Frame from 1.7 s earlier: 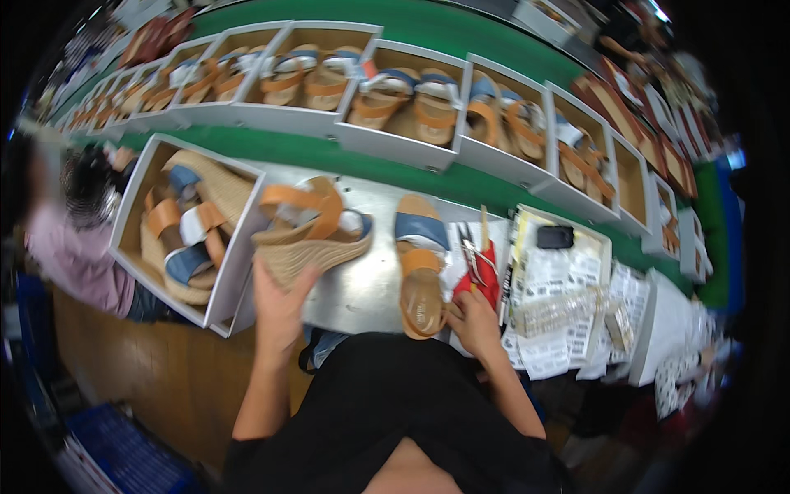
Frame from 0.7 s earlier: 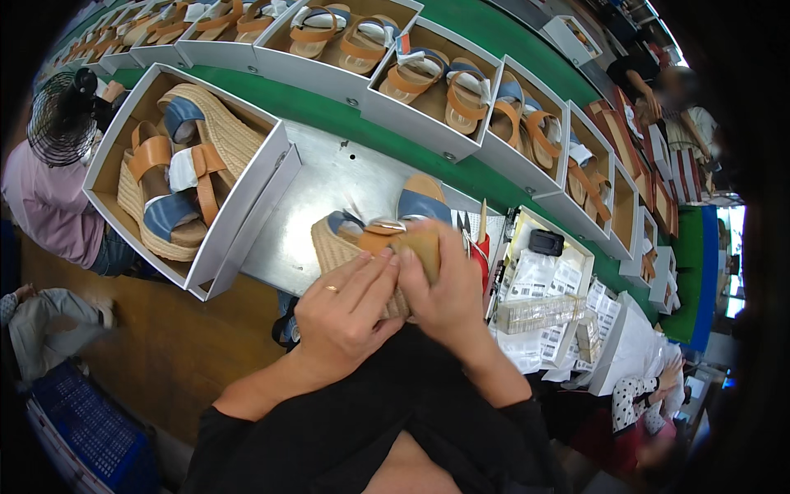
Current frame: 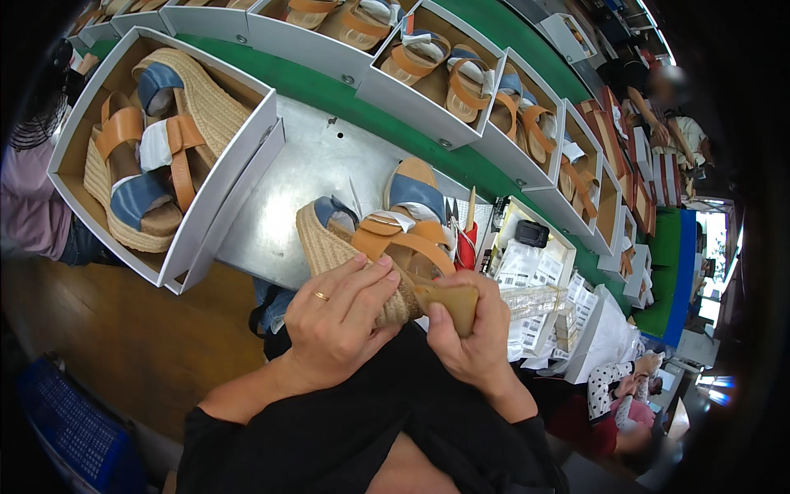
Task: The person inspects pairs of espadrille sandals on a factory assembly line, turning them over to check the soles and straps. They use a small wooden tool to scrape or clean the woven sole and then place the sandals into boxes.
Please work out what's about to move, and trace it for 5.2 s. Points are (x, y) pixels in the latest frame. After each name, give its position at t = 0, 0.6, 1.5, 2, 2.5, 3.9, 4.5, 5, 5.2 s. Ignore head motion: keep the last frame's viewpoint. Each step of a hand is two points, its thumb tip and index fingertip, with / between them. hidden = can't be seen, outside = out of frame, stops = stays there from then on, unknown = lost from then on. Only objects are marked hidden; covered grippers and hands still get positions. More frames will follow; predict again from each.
blue and tan wedge sandal with tag: (364, 253) (358, 250) (350, 247) (352, 246) (335, 223) (366, 206) (595, 257) (640, 238) (631, 219)
blue and tan wedge sandal: (416, 210) (416, 210) (416, 210) (416, 210) (416, 210) (415, 201) (602, 306) (655, 260) (643, 236)
tan triangular scraping tool: (449, 304) (444, 282) (414, 242) (432, 317) (509, 229) (457, 269) stops
left hand: (389, 313)/(393, 278) (385, 312)/(390, 273) (382, 313)/(385, 277) (370, 297)/(360, 255) (348, 278)/(290, 224) (355, 273)/(353, 244) (355, 230)/(357, 202) stops
right hand: (421, 299)/(438, 264) (411, 280)/(434, 246) (410, 247)/(420, 221) (403, 313)/(427, 294) (493, 228)/(503, 208) (399, 251)/(407, 232) (563, 310)/(566, 277) (639, 264)/(639, 264) (643, 233)/(643, 232)

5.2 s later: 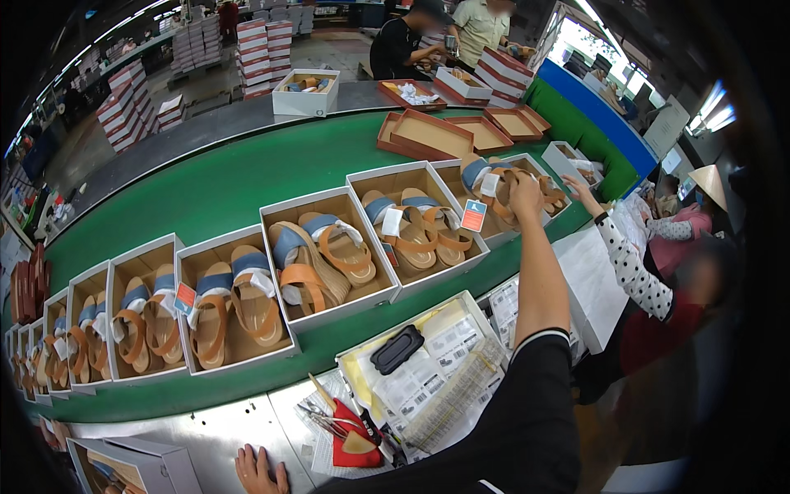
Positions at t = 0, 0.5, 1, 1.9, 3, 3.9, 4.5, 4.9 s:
blue and tan wedge sandal with tag: (488, 188) (498, 205) stops
blue and tan wedge sandal: (513, 185) (522, 199) stops
blue and tan wedge sandal with tag: (397, 231) (397, 227) (379, 211) (239, 449) (228, 465) (244, 484) (214, 478) (223, 476)
blue and tan wedge sandal: (438, 226) (432, 216) (447, 190) (279, 441) (294, 434) (317, 461) (293, 454) (288, 462)
left hand: (280, 465)/(262, 450) (278, 467)/(262, 454) (280, 467)/(261, 452) (247, 493)/(238, 485) outside/(231, 475) outside/(249, 493) outside/(227, 483) outside/(235, 480)
right hand: (514, 176)/(514, 172) (422, 222)/(434, 225) (431, 247)/(441, 259) (403, 281)/(424, 265) (321, 455)/(303, 448) (332, 462)/(295, 480) (312, 457)/(298, 462) (333, 474)/(328, 462)

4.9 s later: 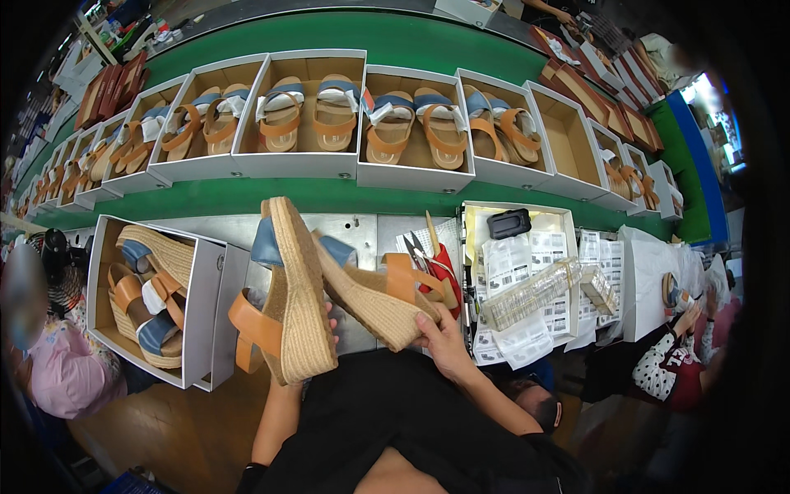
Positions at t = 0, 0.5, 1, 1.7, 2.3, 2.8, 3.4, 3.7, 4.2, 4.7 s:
blue and tan wedge sandal with tag: (286, 294) (291, 293) (297, 284) (477, 173) (578, 158) (593, 109) (521, 49) (536, 40) (530, 16) (530, 16)
blue and tan wedge sandal: (374, 294) (460, 220) (559, 153) (562, 155) (562, 155) (576, 109) (501, 45) (518, 36) (516, 24) (516, 24)
open white shoebox: (565, 142) (565, 142) (565, 142) (565, 142) (571, 153) (586, 102) (513, 49) (529, 42) (522, 22) (522, 22)
left hand: (262, 321)/(308, 297) (270, 321)/(318, 298) (298, 288)/(343, 284) (439, 205)/(470, 226) (354, 298)/(342, 271) (367, 278)/(353, 253) (366, 291)/(352, 263) (362, 287)/(352, 261) (359, 287)/(348, 259) (361, 285)/(346, 256)
right hand: (422, 316)/(415, 306) (519, 271)/(514, 256) (574, 162)/(573, 163) (532, 186)/(585, 161) (599, 173)/(615, 183) (601, 143)/(591, 146) (517, 56)/(509, 62) (529, 46)/(523, 54) (499, 67)/(504, 66) (510, 130)/(528, 144)

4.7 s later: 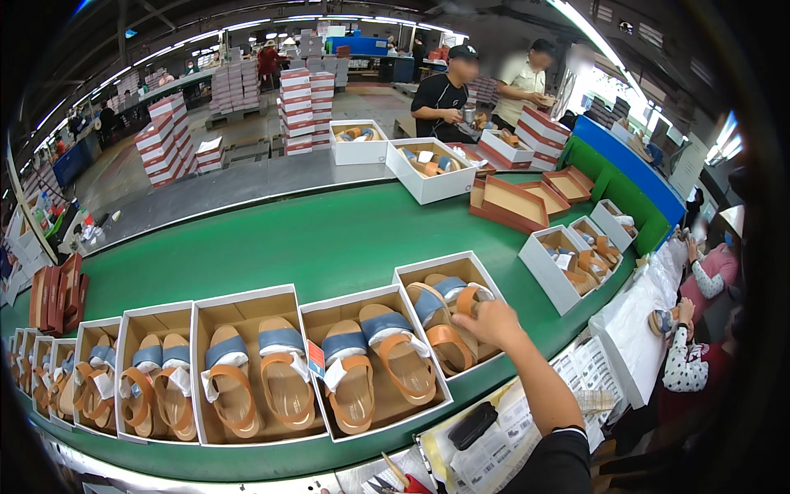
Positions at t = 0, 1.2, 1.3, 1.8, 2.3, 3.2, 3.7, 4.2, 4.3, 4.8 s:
blue and tan wedge sandal with tag: (439, 327) (448, 315) (449, 319) (470, 297) outside outside outside outside outside outside
blue and tan wedge sandal: (467, 304) (475, 303) (472, 302) (499, 281) (408, 452) outside outside outside outside outside
left hand: outside outside/(333, 492) outside/(332, 490) outside/(334, 493) outside outside outside outside outside outside
right hand: (456, 316)/(477, 316) (470, 310)/(473, 301) (474, 308)/(478, 300) (506, 283)/(504, 276) (424, 485)/(424, 469) outside outside outside outside outside

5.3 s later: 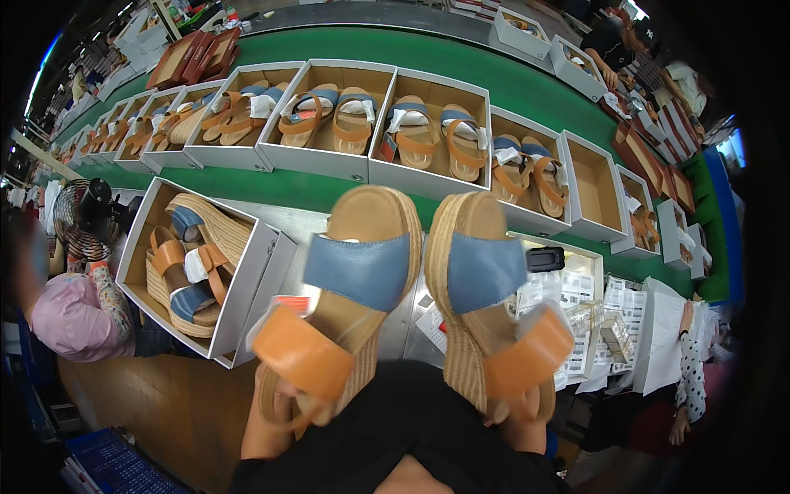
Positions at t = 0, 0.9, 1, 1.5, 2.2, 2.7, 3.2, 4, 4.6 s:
blue and tan wedge sandal with tag: (342, 300) (357, 286) (350, 265) (397, 236) (372, 282) (348, 315) (323, 331) (332, 352) (325, 351)
blue and tan wedge sandal: (490, 303) (445, 296) (454, 275) (460, 237) (466, 290) (449, 320) (442, 325) hidden hidden
left hand: (291, 333)/(321, 316) (332, 312)/(321, 270) (336, 304)/(308, 260) (362, 273)/(386, 253) (360, 311)/(390, 276) (334, 298)/(389, 328) (309, 322)/(377, 329) (343, 337)/(381, 362) (329, 337)/(378, 363)
right hand: (507, 328)/(468, 317) (461, 321)/(475, 275) (472, 309)/(498, 270) (481, 283)/(458, 261) (487, 310)/(448, 281) (462, 310)/(406, 321) (447, 320)/(409, 325) (352, 348)/(350, 290) (348, 323)/(343, 275)

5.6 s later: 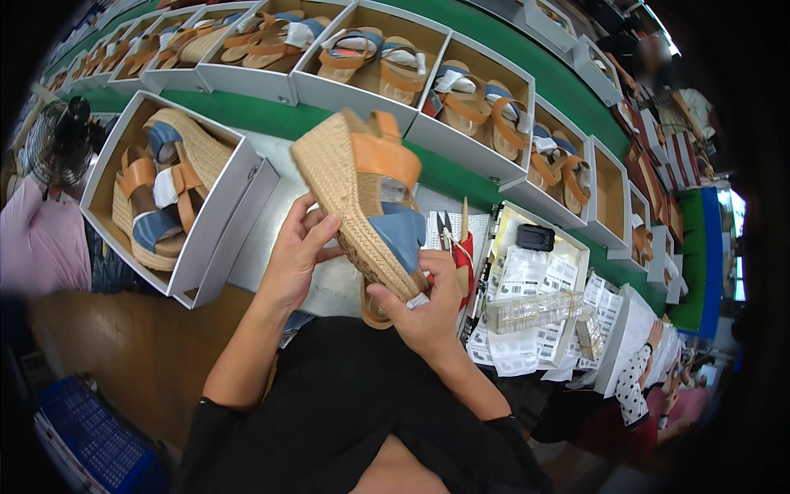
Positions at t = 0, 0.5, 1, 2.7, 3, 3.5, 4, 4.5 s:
blue and tan wedge sandal with tag: (364, 204) (354, 188) (328, 193) (294, 235) (289, 216) (311, 221) (283, 239) (301, 258)
left hand: (327, 211)/(334, 193) (330, 216)/(320, 163) (315, 230)/(298, 186) (290, 263)/(283, 213) (301, 269)/(276, 208) (337, 292)/(296, 216) (255, 248)/(279, 227) (250, 245)/(291, 235)
right hand: (366, 292)/(416, 262) (361, 301)/(402, 274) (372, 289)/(410, 248) (331, 348)/(356, 300) (347, 309)/(355, 256) (353, 293)/(371, 254) (445, 258)/(449, 247) (416, 273)/(425, 263)

